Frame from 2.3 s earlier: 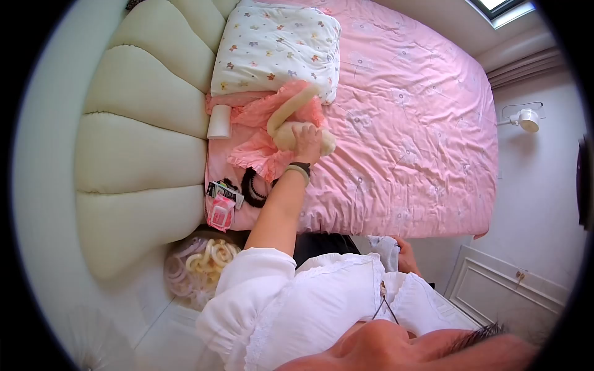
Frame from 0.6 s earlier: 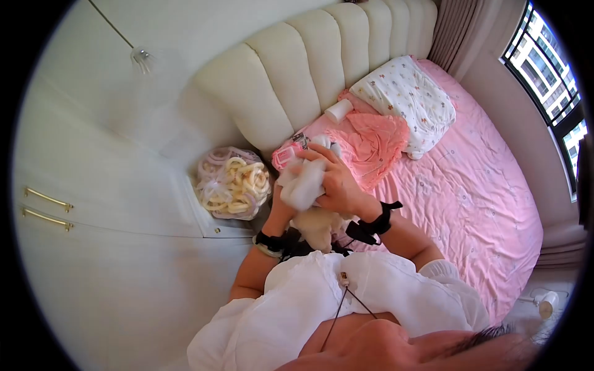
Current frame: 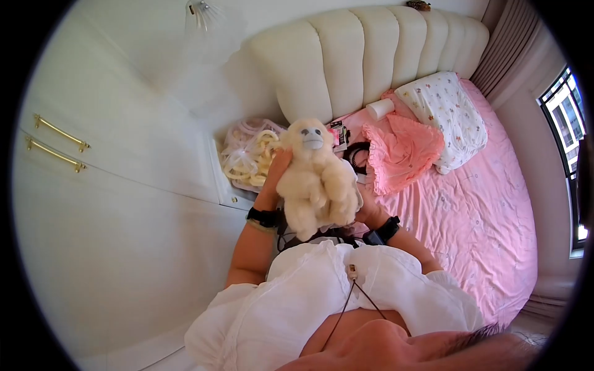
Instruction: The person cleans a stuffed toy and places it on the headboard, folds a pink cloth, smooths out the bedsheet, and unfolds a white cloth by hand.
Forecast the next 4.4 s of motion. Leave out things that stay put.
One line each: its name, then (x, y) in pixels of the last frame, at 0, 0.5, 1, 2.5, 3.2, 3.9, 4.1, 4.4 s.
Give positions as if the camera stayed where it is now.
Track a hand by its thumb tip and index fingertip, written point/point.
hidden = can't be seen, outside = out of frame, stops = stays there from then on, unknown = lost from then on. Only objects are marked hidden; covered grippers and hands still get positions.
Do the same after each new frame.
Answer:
cream plush monkey: (314, 181) (296, 194) (258, 163) (262, 150) (255, 152) (282, 154) (273, 145) (271, 151)
white cleaning cloth: (353, 190) (334, 148) (277, 191) (268, 193) (291, 165) (330, 156) (297, 157) (284, 208)
left hand: (287, 156)/(295, 150) (289, 196)/(285, 171) (283, 179)/(269, 156) (266, 167)/(258, 154) (266, 164)/(256, 150) (279, 157)/(263, 140) (289, 155)/(275, 143) (258, 149)/(252, 140)
right hand: (345, 182)/(329, 182) (324, 167)/(317, 151) (295, 188)/(269, 171) (291, 192)/(274, 175) (314, 168)/(300, 147) (328, 167)/(331, 143) (304, 177)/(304, 155) (304, 215)/(290, 204)

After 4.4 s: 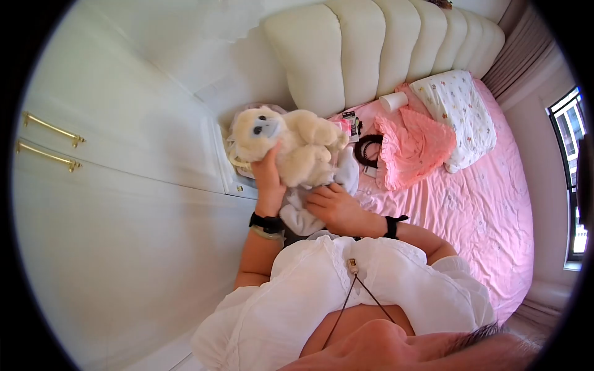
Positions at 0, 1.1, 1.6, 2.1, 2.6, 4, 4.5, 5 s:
cream plush monkey: (292, 146) (287, 154) (294, 147) (294, 168) (338, 178) (323, 158) (333, 101) outside
white cleaning cloth: (304, 209) (339, 201) (329, 181) (405, 160) (387, 164) (363, 173) (411, 209) (402, 184)
left hand: (279, 143)/(271, 132) (255, 152)/(275, 136) (278, 150)/(298, 142) (260, 158)/(281, 145) (326, 157)/(330, 152) (322, 170)/(327, 153) (330, 109)/(329, 89) outside
right hand: (325, 216)/(312, 204) (338, 188)/(339, 171) (345, 194)/(342, 162) (410, 157)/(398, 155) (369, 175)/(352, 171) (366, 176)/(363, 148) (416, 210)/(411, 197) (408, 190)/(407, 176)

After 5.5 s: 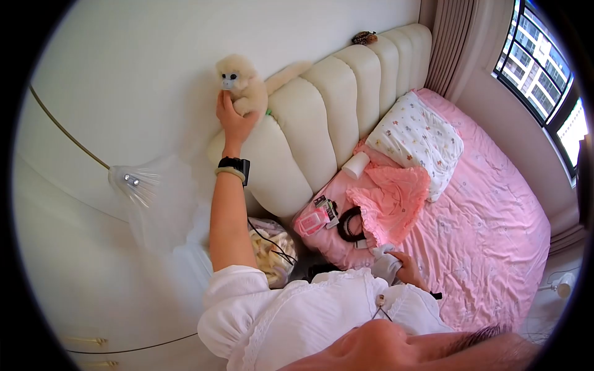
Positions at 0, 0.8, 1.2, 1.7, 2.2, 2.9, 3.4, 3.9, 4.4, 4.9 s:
cream plush monkey: (247, 90) (262, 80) (264, 84) (271, 74) stops
white cleaning cloth: (385, 265) (393, 269) (398, 266) (397, 262) (401, 260) (418, 275) (434, 295) (423, 283) (417, 255) (414, 261)
pink ruffled cloth: (390, 202) (390, 202) (390, 202) (390, 202) (390, 202) (390, 202) (394, 201) (399, 217) (404, 225) (399, 246)
left hand: (255, 109)/(227, 88) (271, 94)/(240, 87) (279, 101)/(236, 93) (283, 87)/(250, 78) (287, 86)/(244, 84) (376, 235)/(374, 234) (389, 240)/(385, 238) (384, 268)/(384, 263) (380, 271)/(383, 266) (368, 283)/(370, 277)
right hand: (391, 265)/(387, 254) (397, 270)/(395, 259) (403, 266)/(400, 254) (401, 263)/(399, 253) (406, 260)/(404, 250) (421, 274)/(419, 271) (438, 293)/(435, 290) (427, 278)/(427, 286) (416, 245)/(413, 246) (417, 246)/(414, 250)

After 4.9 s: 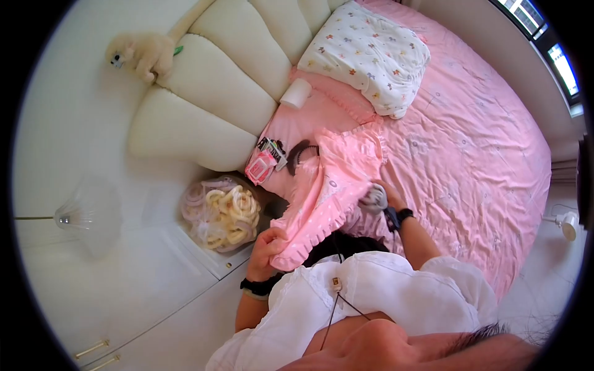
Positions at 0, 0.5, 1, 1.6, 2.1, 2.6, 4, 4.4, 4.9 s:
white cleaning cloth: (373, 198) (463, 171) (480, 267) (379, 306) (441, 237) (415, 241) (431, 255) (417, 253) (407, 261)
pink ruffled cloth: (331, 190) (381, 152) (449, 191) (383, 221) (413, 179) (407, 170) (402, 201) (393, 190) (424, 200)
left hand: (283, 247)/(286, 239) (341, 107)/(350, 103) (366, 150)/(378, 135) (298, 239)/(306, 235) (353, 156)/(358, 151) (353, 170)/(345, 171) (350, 170)/(354, 171) (351, 183)/(350, 187) (415, 202)/(415, 192)
right hand: (374, 179)/(370, 185) (481, 155)/(470, 154) (517, 254)/(512, 249) (390, 290)/(382, 294) (452, 218)/(448, 223) (416, 225)/(416, 230) (444, 239)/(438, 243) (420, 239)/(420, 242) (413, 248)/(412, 251)

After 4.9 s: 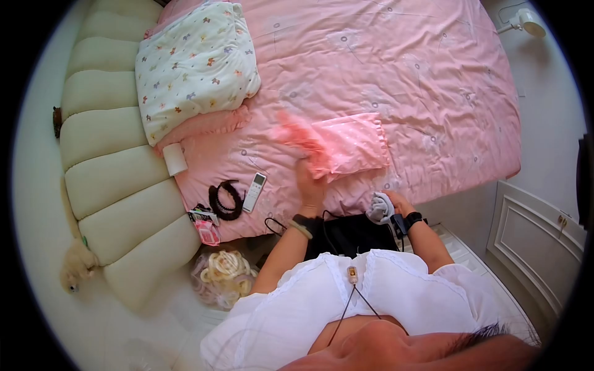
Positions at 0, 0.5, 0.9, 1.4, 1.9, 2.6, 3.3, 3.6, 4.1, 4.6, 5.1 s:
white cleaning cloth: (380, 209) (389, 213) (383, 210) (367, 223) (349, 219) (365, 215) (341, 213) (352, 230) (353, 256) (368, 248) (358, 252)
pink ruffled cloth: (342, 145) (354, 146) (352, 142) (215, 145) stops
dark furry headband: (226, 199) (226, 199) (226, 199) (226, 199) (226, 199) (224, 195) (224, 237) (200, 216) (193, 215) stops
white remote control: (254, 192) (254, 192) (254, 192) (254, 192) (254, 192) (254, 192) (254, 192) (254, 192) (254, 192) (253, 191) (236, 194)
left hand: (324, 167)/(314, 158) (329, 156)/(321, 155) (330, 153)/(332, 148) (188, 171)/(183, 169) (243, 216)/(242, 213) (228, 211)/(229, 208) (229, 256)/(227, 255) (205, 235)/(205, 233) (191, 230)/(187, 226) (245, 209)/(242, 203) (230, 210)/(224, 207)
right hand: (377, 191)/(377, 196) (390, 197)/(386, 201) (382, 193)/(379, 198) (366, 203)/(362, 210) (343, 200)/(341, 207) (356, 199)/(357, 203) (337, 209)/(333, 201) (347, 217)/(346, 219) (351, 240)/(348, 246) (365, 233)/(363, 238) (356, 237)/(357, 241)

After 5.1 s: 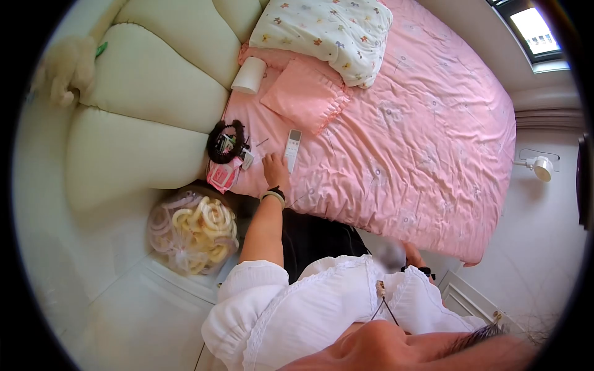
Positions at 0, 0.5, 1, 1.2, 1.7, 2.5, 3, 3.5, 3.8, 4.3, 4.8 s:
white cleaning cloth: (391, 256) (388, 254) (381, 253) (380, 253) (381, 254) (414, 213) (432, 246) (423, 276) (412, 276) (397, 282) (393, 281)
left hand: (283, 162)/(279, 155) (266, 170)/(264, 163) (269, 177)/(265, 170) (266, 175)/(263, 170) (255, 171)/(252, 169) (411, 238)/(415, 213) (423, 252)/(419, 247) (402, 283)/(411, 264) (388, 254)/(387, 241) (326, 220)/(330, 193) (373, 181)/(376, 156)
right hand: (397, 242)/(393, 246) (395, 243)/(390, 244) (387, 242)/(383, 242) (386, 243)/(382, 243) (388, 245)/(384, 243) (432, 206)/(424, 195) (448, 248)/(443, 232) (426, 280)/(427, 267) (412, 284)/(408, 274) (400, 285)/(397, 281) (395, 284)/(392, 280)

